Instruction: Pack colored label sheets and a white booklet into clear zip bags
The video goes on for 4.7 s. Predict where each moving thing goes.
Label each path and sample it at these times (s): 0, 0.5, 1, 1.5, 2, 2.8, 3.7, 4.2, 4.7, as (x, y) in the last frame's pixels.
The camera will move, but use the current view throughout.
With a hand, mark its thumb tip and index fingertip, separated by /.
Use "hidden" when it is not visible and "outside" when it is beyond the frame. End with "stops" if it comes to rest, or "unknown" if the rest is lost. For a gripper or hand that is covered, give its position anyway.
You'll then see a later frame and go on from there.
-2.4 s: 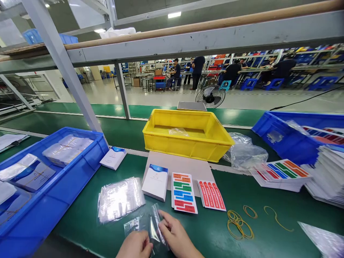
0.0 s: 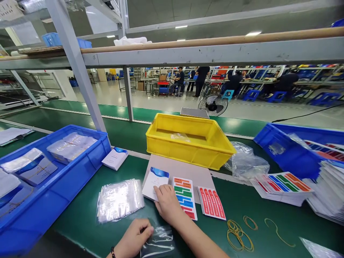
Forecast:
clear zip bag: (157, 242) (207, 256) (207, 256) (207, 256) (207, 256) (207, 256) hidden hidden (190, 253)
white booklet with blue band: (155, 182) (153, 229) (177, 240) (179, 240) (182, 239) (180, 239) (179, 241) (183, 248) (214, 213)
multicolored label sheet: hidden hidden (183, 197) (188, 177) (182, 239) (180, 240) (179, 241) (182, 247) (210, 211)
red label sheet: hidden hidden hidden hidden (208, 199) (211, 201) (181, 239) (183, 247) (212, 217)
left hand: (155, 225)/(147, 239) (151, 216)/(158, 219) (172, 232)/(182, 242) (176, 232)/(183, 240) (182, 223)/(183, 234) (179, 224)/(181, 233) (177, 224)/(185, 235) (187, 242)/(188, 245) (178, 249)/outside
right hand: (157, 198)/(154, 192) (176, 202)/(173, 198) (190, 188)/(191, 184) (202, 177)/(201, 185) (206, 196)/(209, 199) (208, 199)/(217, 196) (184, 229)/(192, 241) (189, 229)/(193, 226) (232, 219)/(226, 211)

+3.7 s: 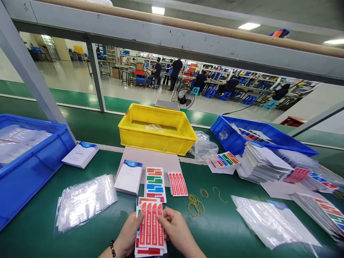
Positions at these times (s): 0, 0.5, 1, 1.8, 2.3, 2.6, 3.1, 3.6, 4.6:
clear zip bag: hidden hidden (157, 235) (161, 241) (156, 233) (155, 237) (149, 257) (147, 257) (164, 151)
white booklet with blue band: (149, 226) (152, 231) (178, 196) (163, 215) hidden hidden hidden hidden hidden
multicolored label sheet: (149, 226) (151, 231) (175, 194) (163, 214) hidden hidden hidden hidden hidden
red label sheet: (151, 224) (152, 230) (176, 199) (163, 216) (160, 236) (155, 240) outside outside (164, 151)
left hand: (147, 212)/(155, 219) (155, 226)/(157, 228) (147, 236)/(152, 246) (146, 230)/(158, 233) (144, 235)/(153, 239) (141, 240)/(150, 238) (138, 248)/outside (140, 243)/(142, 241) (88, 202)/(88, 209)
right hand: (154, 214)/(161, 222) (158, 213)/(162, 209) (191, 197)/(187, 192) (174, 205)/(169, 207) (167, 243)/(161, 235) (170, 233)/(158, 231) (161, 246)/outside (154, 238)/(152, 249) (171, 138)/(171, 139)

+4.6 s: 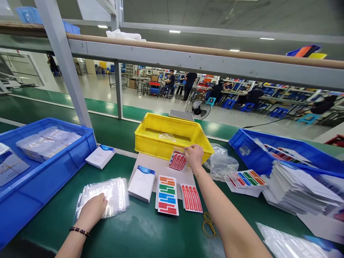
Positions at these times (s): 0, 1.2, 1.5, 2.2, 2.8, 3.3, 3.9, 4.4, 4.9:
clear zip bag: hidden hidden (111, 196) (122, 231) (142, 219) (146, 237) (145, 238) (167, 240) (167, 240)
white booklet with blue band: hidden hidden hidden hidden hidden hidden (142, 180) (139, 218) (147, 229)
left hand: (105, 200)/(104, 207) (114, 204)/(113, 213) (106, 208)/(106, 214) (139, 212)/(135, 229) (146, 223)/(134, 237) (137, 225)/(142, 227) (139, 224)/(132, 238) (136, 210)/(140, 214) (145, 223)/(149, 228)
right hand: (185, 148)/(185, 149) (141, 216)/(141, 228) (141, 217)/(140, 227) (143, 228)/(134, 212) (150, 216)/(147, 225) (148, 225)/(143, 231) (140, 196)/(139, 188) (162, 195)/(160, 190) (175, 183)/(176, 185)

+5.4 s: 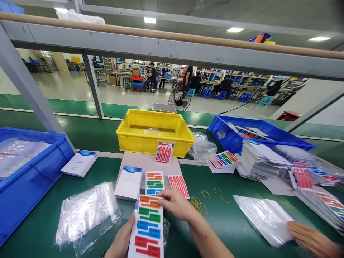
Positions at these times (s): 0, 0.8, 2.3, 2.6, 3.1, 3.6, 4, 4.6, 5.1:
clear zip bag: (166, 233) (166, 233) (159, 240) (159, 238) (153, 236) (152, 233) (151, 234) (151, 237) (161, 239)
white booklet with blue band: (146, 228) (150, 225) (172, 199) (167, 208) hidden hidden hidden hidden hidden
multicolored label sheet: (148, 226) (148, 226) (168, 198) (165, 207) hidden hidden hidden hidden hidden
red label sheet: hidden (177, 184) (167, 202) (163, 211) (156, 239) hidden hidden hidden hidden
left hand: (141, 212)/(151, 222) (149, 215)/(149, 219) (150, 242)/(157, 252) (144, 234)/(154, 238) (142, 236)/(150, 240) (141, 236)/(148, 239) (137, 234)/(143, 240) (140, 235)/(145, 246) (147, 235)/(151, 248)
right hand: (158, 198)/(156, 202) (186, 193)/(177, 188) (183, 196)/(179, 187) (177, 202)/(173, 196) (165, 248)/(161, 234) (165, 230)/(161, 239) (166, 229)/(162, 235) (164, 233)/(161, 240) (158, 241)/(156, 232)

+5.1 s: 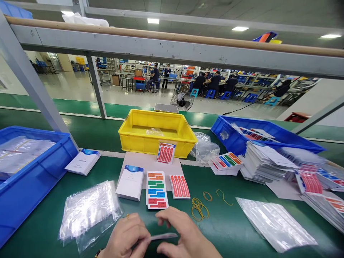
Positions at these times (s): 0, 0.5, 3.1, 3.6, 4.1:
clear zip bag: (161, 237) (173, 158) (162, 161) stops
red label sheet: hidden (173, 159) (162, 162) stops
clear zip bag: (97, 230) (95, 214) (121, 227) (121, 238) (117, 237)
left hand: (147, 233)/(151, 246) (117, 213)/(118, 220) (126, 218)/(124, 232) (119, 235)/(120, 243) (111, 212)/(126, 224)
right hand: (158, 240)/(157, 230) (178, 158)/(176, 160) unknown

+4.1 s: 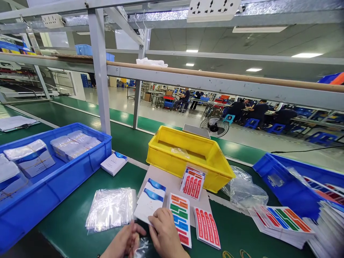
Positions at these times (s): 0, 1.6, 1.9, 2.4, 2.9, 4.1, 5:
clear zip bag: (141, 247) (191, 257) (191, 257) (191, 257) hidden (167, 251) outside
white booklet with blue band: (149, 206) (165, 242) (164, 242) (165, 243) (162, 242) outside (205, 239)
multicolored label sheet: hidden (168, 244) (167, 244) (167, 246) (163, 246) hidden (201, 236)
red label sheet: hidden (203, 222) (205, 223) (205, 222) (166, 243) hidden (198, 241)
left hand: (134, 218)/(144, 240) (162, 236)/(163, 246) (166, 234)/(164, 245) (166, 235)/(165, 245) (163, 225)/(170, 241) (151, 249)/outside outside
right hand: (152, 224)/(148, 225) (205, 240)/(200, 223) (207, 238)/(201, 225) (214, 236)/(202, 226) outside/(162, 251) outside (215, 240)/(209, 224)

